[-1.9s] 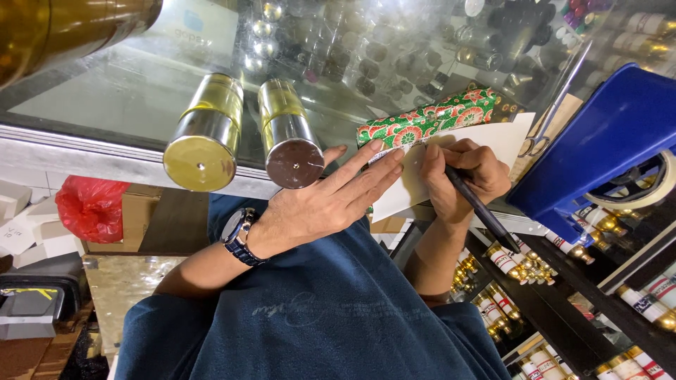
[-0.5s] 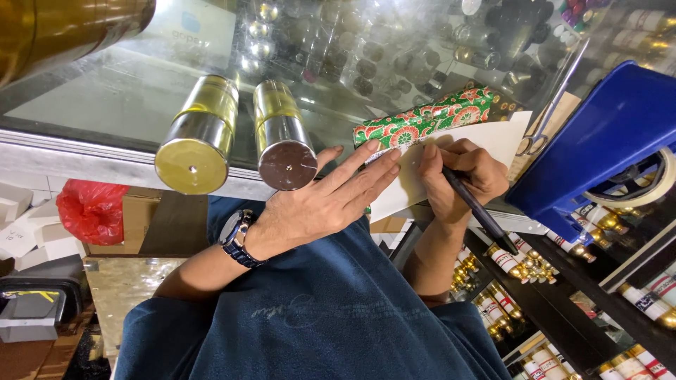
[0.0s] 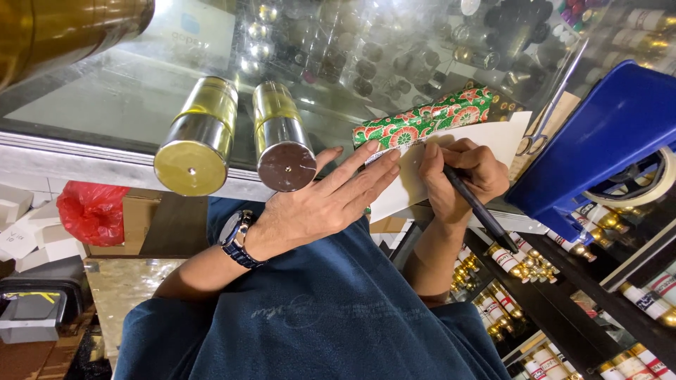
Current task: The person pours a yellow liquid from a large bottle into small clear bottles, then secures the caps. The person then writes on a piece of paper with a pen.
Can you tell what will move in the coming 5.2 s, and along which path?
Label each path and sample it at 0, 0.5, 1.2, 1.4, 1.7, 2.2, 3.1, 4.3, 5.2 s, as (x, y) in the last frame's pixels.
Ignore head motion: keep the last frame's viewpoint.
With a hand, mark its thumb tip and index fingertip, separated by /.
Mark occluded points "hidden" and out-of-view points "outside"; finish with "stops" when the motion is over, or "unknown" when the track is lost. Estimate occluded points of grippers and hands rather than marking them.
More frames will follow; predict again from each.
white paper sheet: (447, 166) (447, 164) (448, 164) (449, 164) (449, 164) (449, 163) (436, 170) (421, 171) (423, 169)
right hand: (433, 140)/(451, 170) (432, 140)/(451, 171) (435, 138)/(454, 172) (437, 138)/(453, 169) (437, 135)/(455, 170) (440, 135)/(457, 169) (440, 141)/(456, 161) (423, 148)/(447, 169) (418, 144)/(441, 167)

